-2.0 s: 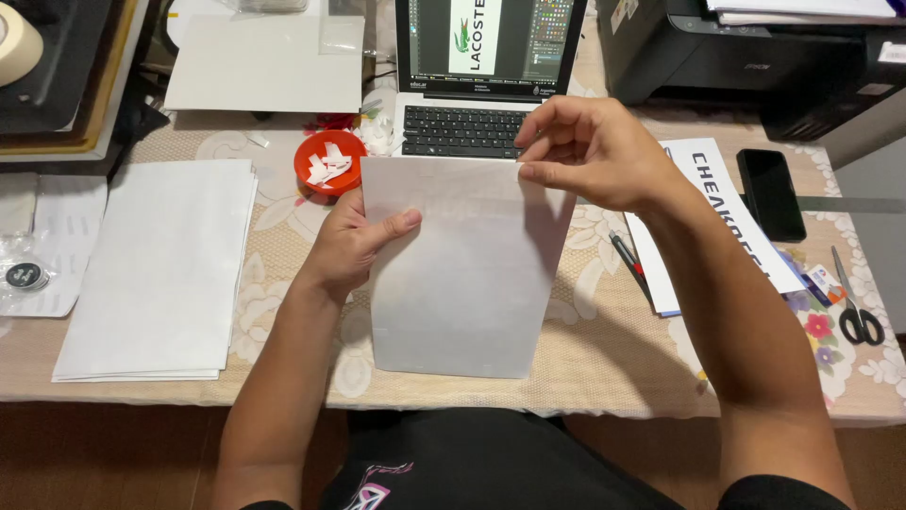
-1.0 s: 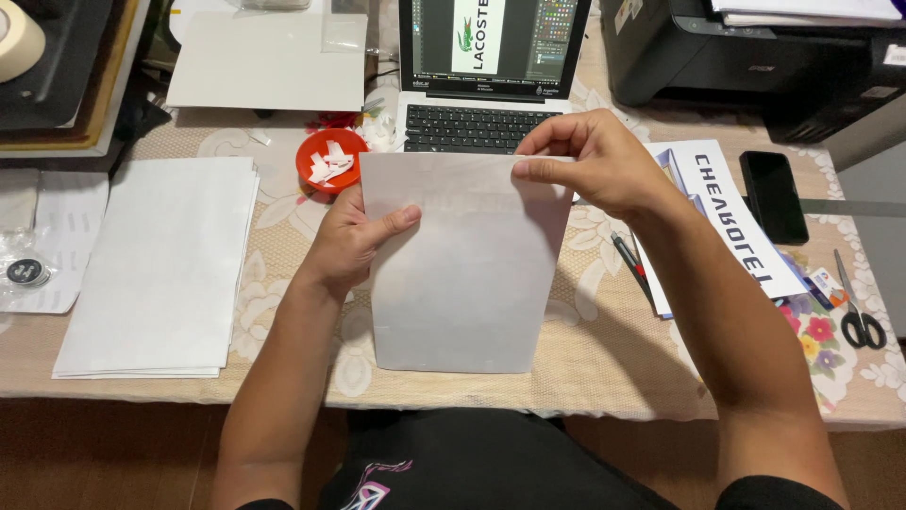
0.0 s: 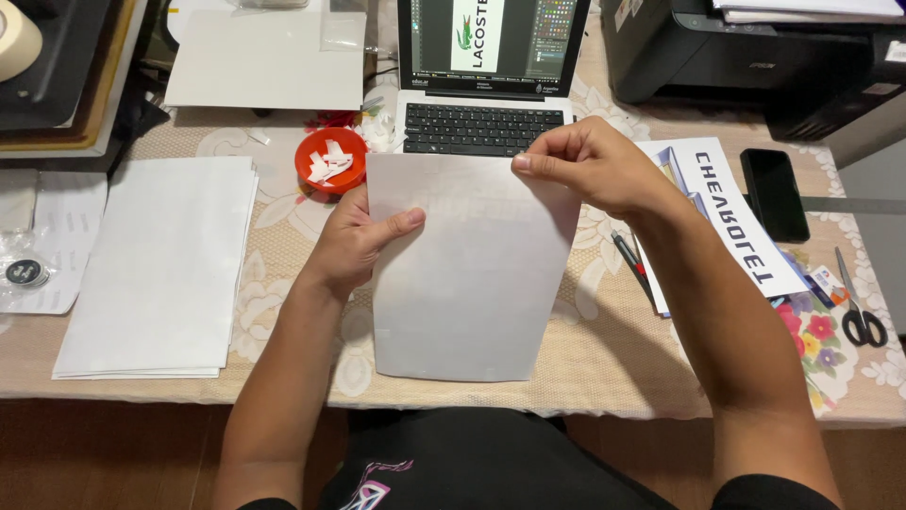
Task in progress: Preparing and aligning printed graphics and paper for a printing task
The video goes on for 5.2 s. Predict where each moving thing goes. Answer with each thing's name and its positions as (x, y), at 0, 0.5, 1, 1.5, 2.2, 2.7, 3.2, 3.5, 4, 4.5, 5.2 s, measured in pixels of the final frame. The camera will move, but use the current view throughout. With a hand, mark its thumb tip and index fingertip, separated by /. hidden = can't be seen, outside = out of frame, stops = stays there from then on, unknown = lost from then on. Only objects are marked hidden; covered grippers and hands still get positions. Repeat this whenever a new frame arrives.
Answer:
white paper sheets held together: (464, 265) (461, 263) (462, 263) (453, 258) (436, 215) (457, 202) (453, 176) (473, 170) (477, 204) (479, 257) (477, 263)
left hand: (425, 206)/(418, 198) (419, 204)/(414, 197) (419, 204)/(414, 196) (411, 200)/(400, 193) (342, 164)/(330, 153) (352, 181)/(345, 164) (330, 167)/(329, 166) (340, 181)/(347, 181) (365, 255)/(368, 221) (380, 285)/(371, 265) (393, 267)/(379, 245)
right hand: (516, 170)/(517, 179) (511, 183)/(511, 160) (514, 176)/(517, 164) (553, 141)/(544, 138) (542, 245)/(542, 228) (568, 201)/(575, 185) (563, 218)/(571, 200) (585, 195)/(595, 179) (589, 194)/(591, 176) (562, 252)/(573, 209) (554, 265)/(576, 223)

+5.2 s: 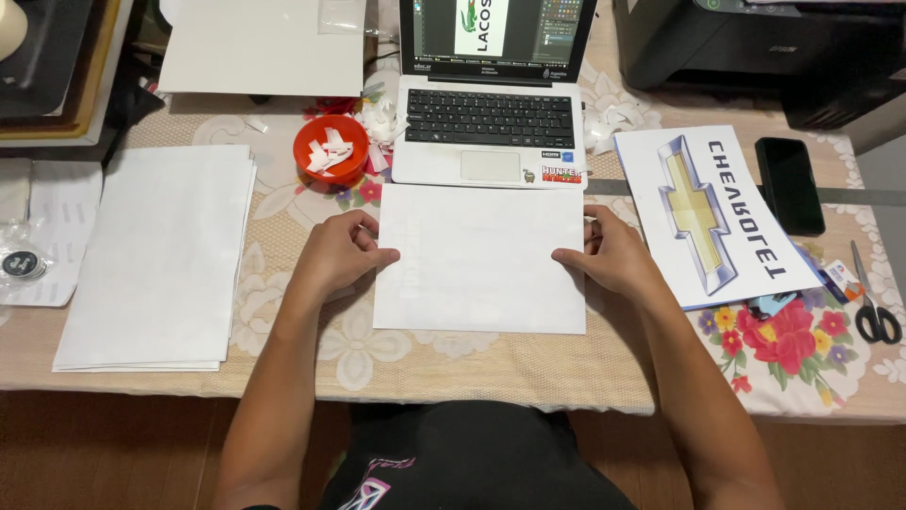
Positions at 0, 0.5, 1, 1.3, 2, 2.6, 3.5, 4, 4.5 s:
small strip of adhesive tape: hidden hidden hidden hidden (342, 145) (492, 240) (497, 236) (508, 229) (547, 198)
left hand: (393, 260)/(379, 237) (390, 246)/(377, 226) (323, 152)/(323, 144) (329, 153)/(331, 147) (335, 127)/(332, 121) (482, 233)/(493, 235) (490, 240)/(500, 231) (489, 237)/(488, 235) (350, 108)/(364, 95)
right hand: (559, 259)/(582, 215) (568, 239)/(593, 199) (581, 223)/(604, 196) (583, 222)/(605, 199) (578, 207)/(591, 192) (496, 245)/(495, 236) (503, 237)/(503, 232) (526, 225)/(516, 228) (571, 196)/(558, 199)

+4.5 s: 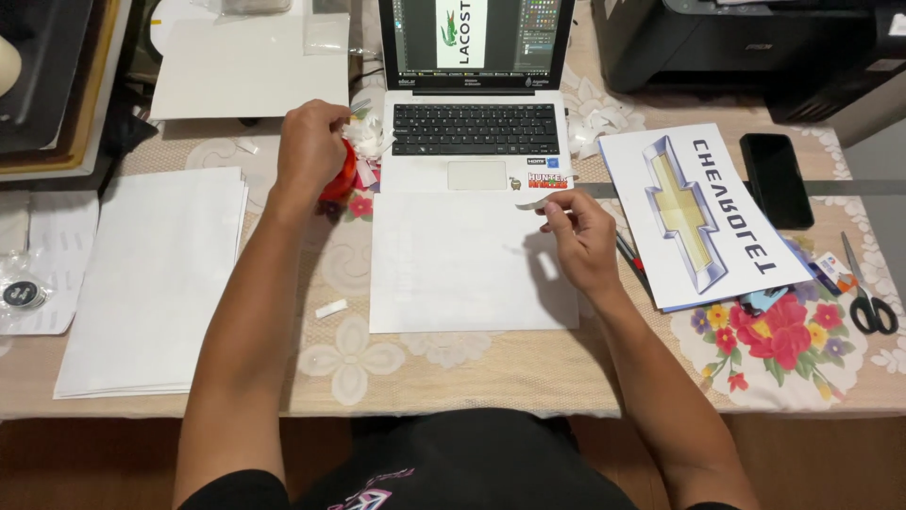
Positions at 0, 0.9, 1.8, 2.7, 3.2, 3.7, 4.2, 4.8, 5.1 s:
white paper sheets held together: (474, 261) (474, 259) (488, 273) (480, 272) (483, 273) (486, 269) (491, 277) stops
small strip of adhesive tape: (531, 205) (556, 210) (527, 164) (440, 189) (442, 193) hidden hidden hidden hidden
left hand: (336, 128)/(348, 114) (410, 234)/(386, 181) (431, 228)/(431, 203) (429, 213)/(427, 210) (429, 213)/(433, 190) (426, 213)/(430, 187) (429, 216)/(431, 187) (428, 220)/(427, 197) (429, 218)/(426, 195)
right hand: (554, 202)/(542, 206) (585, 192)/(565, 202) (542, 156)/(543, 146) (448, 183)/(442, 192) (448, 209)/(435, 179) (439, 215)/(423, 196) (446, 233)/(426, 211) (443, 217)/(431, 192) (443, 211)/(430, 194)

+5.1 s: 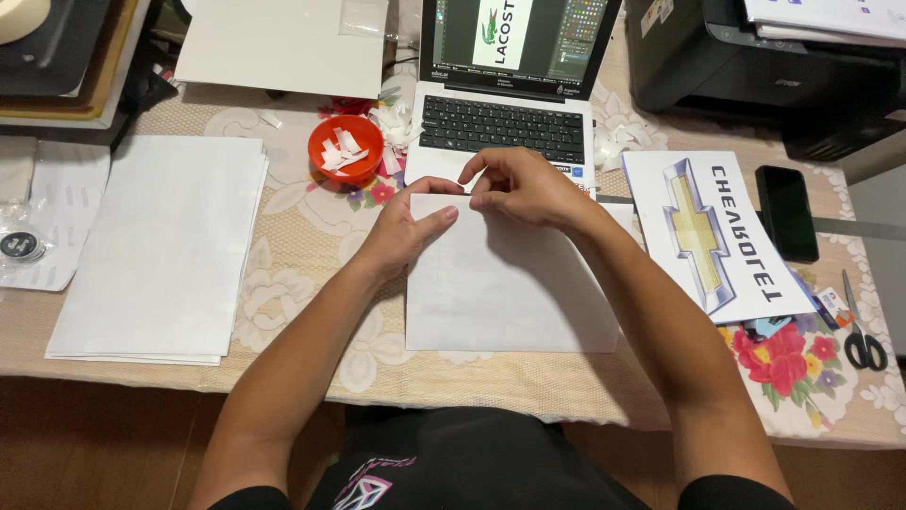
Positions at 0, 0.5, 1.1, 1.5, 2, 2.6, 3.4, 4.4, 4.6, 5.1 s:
white paper sheets held together: (515, 275) (515, 274) (508, 271) (497, 260) stops
left hand: (459, 211)/(458, 187) (457, 213)/(456, 193) (445, 210)/(441, 192) (423, 200)/(404, 176) (402, 186)/(392, 172) (397, 146)/(397, 137) (357, 118)/(358, 113) (365, 106)/(375, 101) (342, 113)/(364, 117) (347, 147)/(348, 147)
right hand: (474, 205)/(463, 187) (477, 207)/(467, 177) (557, 221)/(553, 192) (577, 208)/(581, 183) (576, 198)/(591, 180) (584, 191)/(592, 183) (580, 194)/(586, 189) stops

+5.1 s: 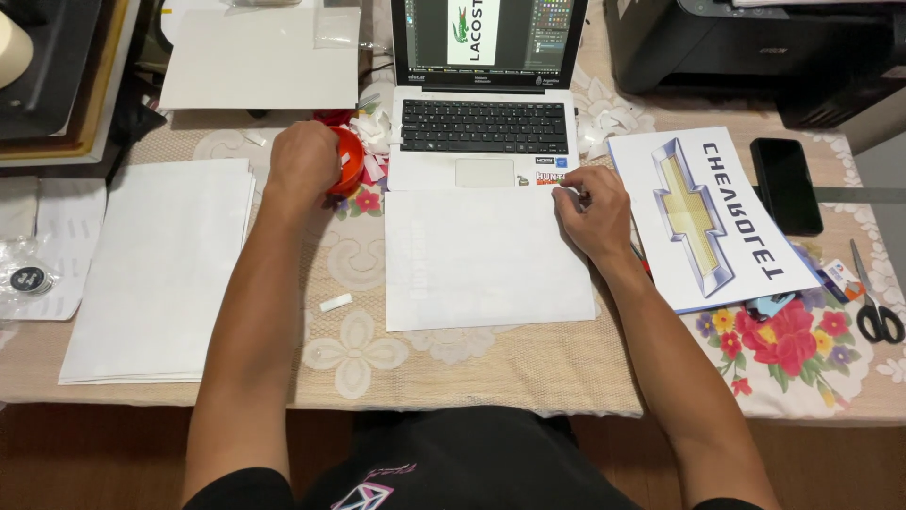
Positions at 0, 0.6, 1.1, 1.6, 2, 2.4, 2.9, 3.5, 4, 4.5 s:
small strip of adhesive tape: hidden hidden hidden (324, 142) (483, 226) (488, 229) stops
left hand: (327, 160)/(328, 159) (330, 164)/(331, 164) (323, 160)/(321, 157) (335, 150)/(322, 136) (477, 221)/(471, 205) (483, 235)/(483, 215) (478, 234)/(480, 214) (477, 233)/(469, 217) (480, 235)/(469, 227) (481, 235)/(469, 233)
right hand: (556, 190)/(562, 186) (558, 188)/(561, 186) (556, 187)/(559, 186) (548, 184)/(551, 186) (492, 234)/(491, 225) (495, 229)/(494, 226) (494, 230)/(490, 224) (487, 238)/(486, 229) (486, 238)/(490, 230) (487, 238)/(492, 234)

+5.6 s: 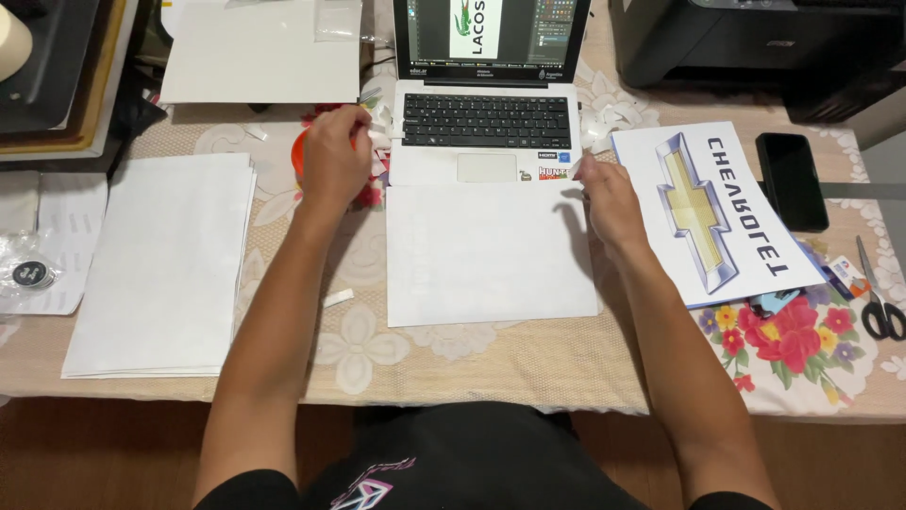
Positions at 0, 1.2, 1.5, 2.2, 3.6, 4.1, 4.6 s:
small strip of adhesive tape: (576, 169) (584, 158) (521, 133) (505, 156) (506, 165) (500, 171) hidden
left hand: (363, 130)/(366, 122) (484, 205)/(485, 176) (487, 203)/(486, 181) (492, 199)/(491, 180) (492, 194)/(489, 175) stops
right hand: (591, 155)/(577, 179) (592, 145)/(595, 133) (521, 139)/(515, 123) (510, 153)/(501, 145) (511, 166)/(508, 159) (516, 187)/(509, 156) (516, 198)/(489, 174)

